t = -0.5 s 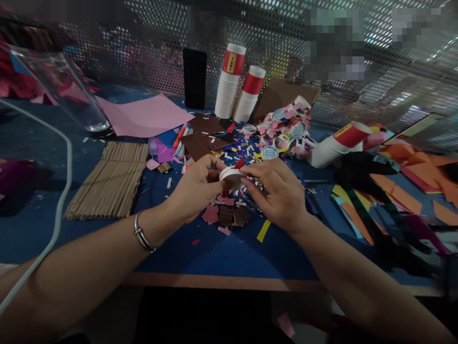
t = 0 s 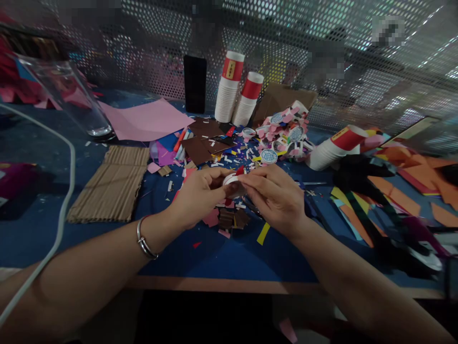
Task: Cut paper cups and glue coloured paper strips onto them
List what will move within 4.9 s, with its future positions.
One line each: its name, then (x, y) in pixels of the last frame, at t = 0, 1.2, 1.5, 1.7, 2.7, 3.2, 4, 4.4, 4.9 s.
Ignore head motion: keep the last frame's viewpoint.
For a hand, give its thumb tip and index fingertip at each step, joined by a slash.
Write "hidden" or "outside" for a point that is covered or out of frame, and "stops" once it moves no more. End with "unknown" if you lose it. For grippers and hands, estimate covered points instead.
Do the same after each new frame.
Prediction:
cut white paper cup base with red strips: (233, 183) (249, 176) (242, 179) (241, 179) (241, 179) (245, 184) (241, 189) (240, 193) (241, 188)
left hand: (248, 187)/(241, 183) (232, 136)/(233, 138) (205, 100)/(202, 71) (205, 99)/(203, 72) (252, 151)/(245, 160) (246, 189)/(252, 172) (235, 213)/(244, 177) (237, 215)/(240, 184) (244, 202)/(249, 185)
right hand: (248, 184)/(237, 181) (258, 172)/(261, 167) (255, 176)/(254, 172) (253, 177)/(252, 173) (253, 178)/(252, 175) (254, 176)/(253, 174) (257, 185)/(251, 182) (252, 185)/(247, 184) (247, 181)/(250, 179)

